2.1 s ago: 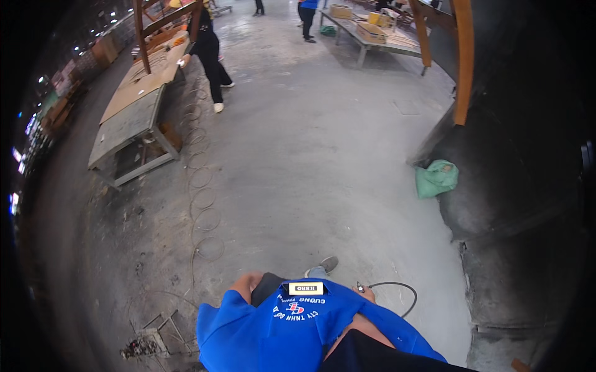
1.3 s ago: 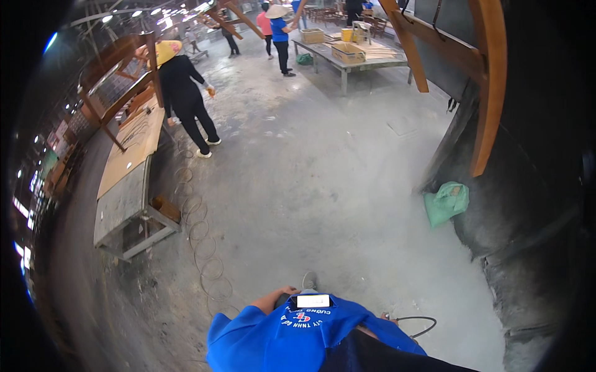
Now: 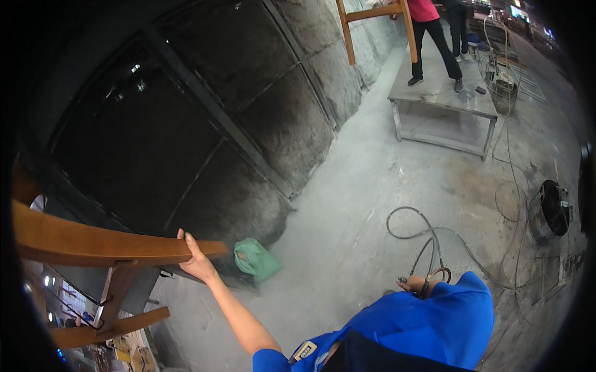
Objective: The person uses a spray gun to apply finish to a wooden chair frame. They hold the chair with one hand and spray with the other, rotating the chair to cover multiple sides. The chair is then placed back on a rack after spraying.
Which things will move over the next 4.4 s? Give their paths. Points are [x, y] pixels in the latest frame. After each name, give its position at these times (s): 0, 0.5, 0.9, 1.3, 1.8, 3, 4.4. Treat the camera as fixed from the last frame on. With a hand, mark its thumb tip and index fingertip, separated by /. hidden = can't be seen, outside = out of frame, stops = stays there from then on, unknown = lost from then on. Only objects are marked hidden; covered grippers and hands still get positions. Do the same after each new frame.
wooden chair frame: [116, 274] [110, 331] outside outside outside outside [127, 291]
metal spray gun with hose: [402, 281] [410, 312] [418, 325] [419, 339] [440, 345] outside outside
left hand: [187, 236]/[182, 231] [202, 293]/[186, 284] [204, 336]/[185, 319] outside/[196, 367] outside/[222, 371] outside [218, 352]/[223, 344]
right hand: [395, 283]/[410, 287] [407, 314]/[424, 316] [411, 331]/[428, 331] [413, 343]/[429, 344] [430, 349]/[442, 350] outside/[454, 358] outside

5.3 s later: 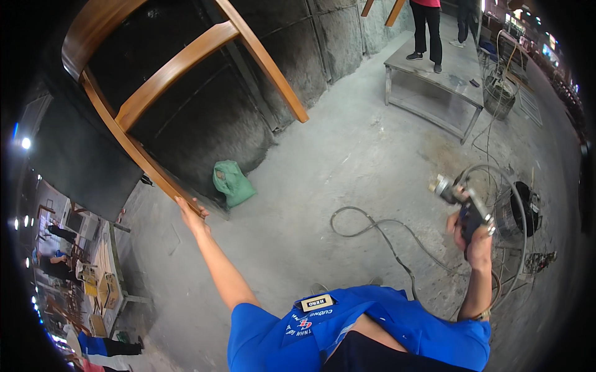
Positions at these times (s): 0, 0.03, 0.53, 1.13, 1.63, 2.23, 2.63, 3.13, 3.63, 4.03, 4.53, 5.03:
wooden chair frame: [173, 70] [174, 69] [183, 64] [189, 62] [190, 62] [199, 58] [222, 41] [235, 34] [217, 43] [207, 44] [212, 37] [251, 22]
metal spray gun with hose: [466, 205] [466, 212] [470, 164] [428, 184] [379, 228] [391, 160] [442, 158] [445, 125] [381, 51] [295, 14] [363, 26] [439, 60]
left hand: [176, 199]/[187, 197] [177, 199]/[187, 197] [191, 197]/[198, 198] [205, 198]/[213, 197] [160, 193]/[171, 188] [200, 163]/[223, 156] [257, 133]/[256, 124] [291, 112]/[292, 107] [301, 109]/[304, 114] [312, 107]/[311, 112] [317, 95]/[308, 96] [366, 163]/[353, 164]
right hand: [489, 231]/[457, 187] [485, 232]/[455, 197] [502, 206]/[464, 147] [476, 245]/[417, 166] [403, 271]/[374, 215] [413, 206]/[391, 146] [451, 182]/[441, 147] [460, 139]/[438, 117] [409, 64]/[371, 50] [321, 20]/[290, 12] [381, 34]/[358, 19] [462, 71]/[429, 51]

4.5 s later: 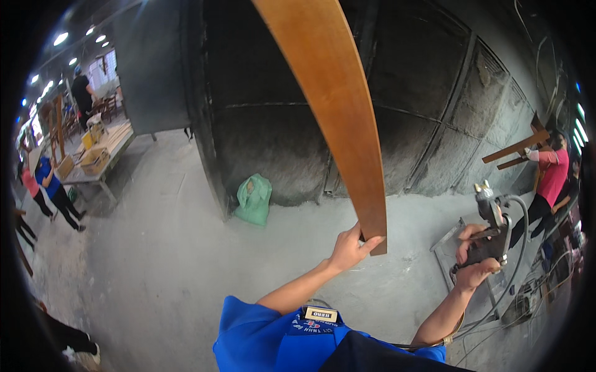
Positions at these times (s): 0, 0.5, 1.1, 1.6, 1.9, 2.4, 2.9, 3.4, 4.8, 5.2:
wooden chair frame: [331, 84] [393, 116] [393, 116] [393, 116] [393, 116] [393, 116] [393, 116] [393, 116] [468, 152] [496, 149]
metal spray gun with hose: [492, 232] [508, 311] outside hidden hidden outside outside [453, 351] [451, 302] [479, 297]
left hand: [380, 239]/[373, 227] [358, 323]/[350, 310] outside/[356, 363] outside outside outside [333, 371]/[326, 354] [364, 259]/[352, 242] [451, 124]/[444, 109] [486, 127]/[471, 116]
right hand: [497, 272]/[493, 209] [509, 345]/[510, 287] unknown

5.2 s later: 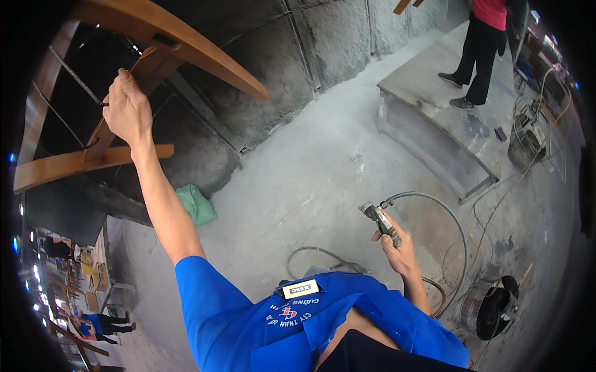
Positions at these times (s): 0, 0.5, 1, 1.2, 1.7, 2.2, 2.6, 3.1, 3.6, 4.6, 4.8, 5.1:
wooden chair frame: [116, 107] [112, 120] [116, 106] [115, 105] [122, 103] stops
metal spray gun with hose: [382, 222] [331, 187] [302, 169] [306, 174] [448, 275] [470, 344] [302, 351] [263, 358] [222, 332] [221, 219] [210, 222] [194, 249]
left hand: [126, 74]/[128, 73] [134, 75]/[128, 81] [134, 78]/[127, 82] [138, 73]/[130, 77] [262, 214]/[255, 199] [301, 262]/[297, 247] [258, 294]/[258, 279] [236, 302]/[235, 291] [260, 287]/[260, 272] [224, 232]/[224, 224] [210, 200]/[206, 189] [185, 142]/[171, 132]
right hand: [378, 236]/[380, 211] [336, 203]/[332, 178] [306, 181]/[307, 165] [309, 188]/[313, 169] [436, 338]/[458, 239] outside/[488, 303] outside/[318, 326] outside/[262, 338] [231, 364]/[225, 313] [215, 234]/[227, 207] [205, 240]/[218, 212] [188, 280]/[202, 236]

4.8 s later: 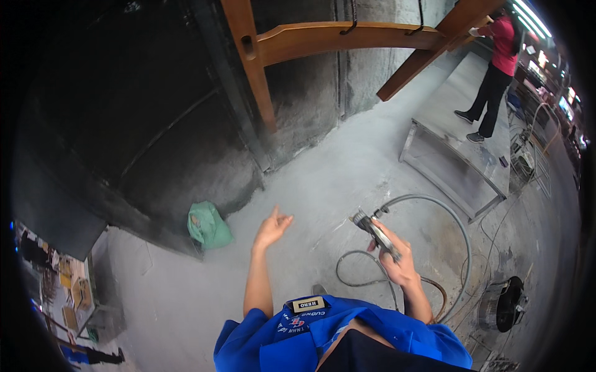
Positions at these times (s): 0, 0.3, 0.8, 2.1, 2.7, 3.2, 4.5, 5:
wooden chair frame: [349, 35] [349, 35] [349, 35] [383, 35] [417, 49] [443, 46] [381, 27] [370, 28]
metal spray gun with hose: [376, 234] [412, 259] [447, 279] [471, 278] [490, 268] [496, 252] [499, 119] [490, 50]
left hand: [291, 218]/[276, 205] [266, 143]/[240, 129] [256, 184]/[244, 174] [290, 80]/[307, 86] [361, 177]/[363, 181] [452, 193]/[440, 197] [449, 134]/[438, 133] [442, 141]/[432, 142]
right hand: [380, 254]/[378, 223] [425, 292]/[405, 244] [459, 317]/[448, 268] [475, 321]/[474, 265] [501, 291]/[486, 260] [511, 270]/[491, 247] [516, 126]/[487, 113] [503, 59]/[480, 64]

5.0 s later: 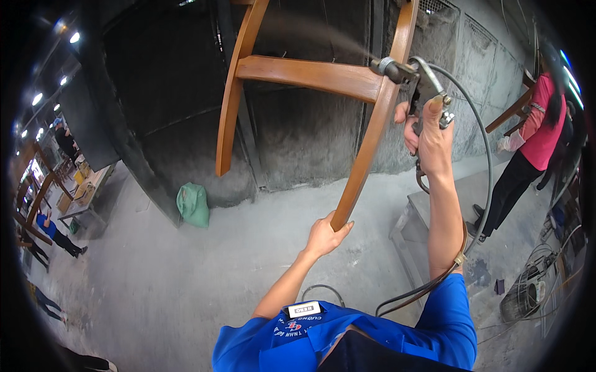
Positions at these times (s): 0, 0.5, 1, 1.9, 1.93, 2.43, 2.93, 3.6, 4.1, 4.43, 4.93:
wooden chair frame: [309, 74] [306, 74] [329, 75] [342, 78] [341, 78] [339, 76] [374, 80] stops
metal spray gun with hose: [419, 86] [390, 102] [417, 179] hidden hidden outside outside outside [347, 344] [290, 295] [228, 301]
left hand: [351, 224]/[343, 221] [335, 224]/[328, 221] [335, 227]/[330, 224] [296, 213]/[291, 210] [295, 213]/[291, 209] [286, 208]/[283, 205] [257, 270]/[254, 272] [291, 328]/[287, 328] [265, 335]/[263, 336] [234, 318]/[235, 320] [195, 326]/[199, 329]
right hand: [438, 99]/[403, 118] [406, 118]/[381, 132] [425, 228]/[421, 160] unknown

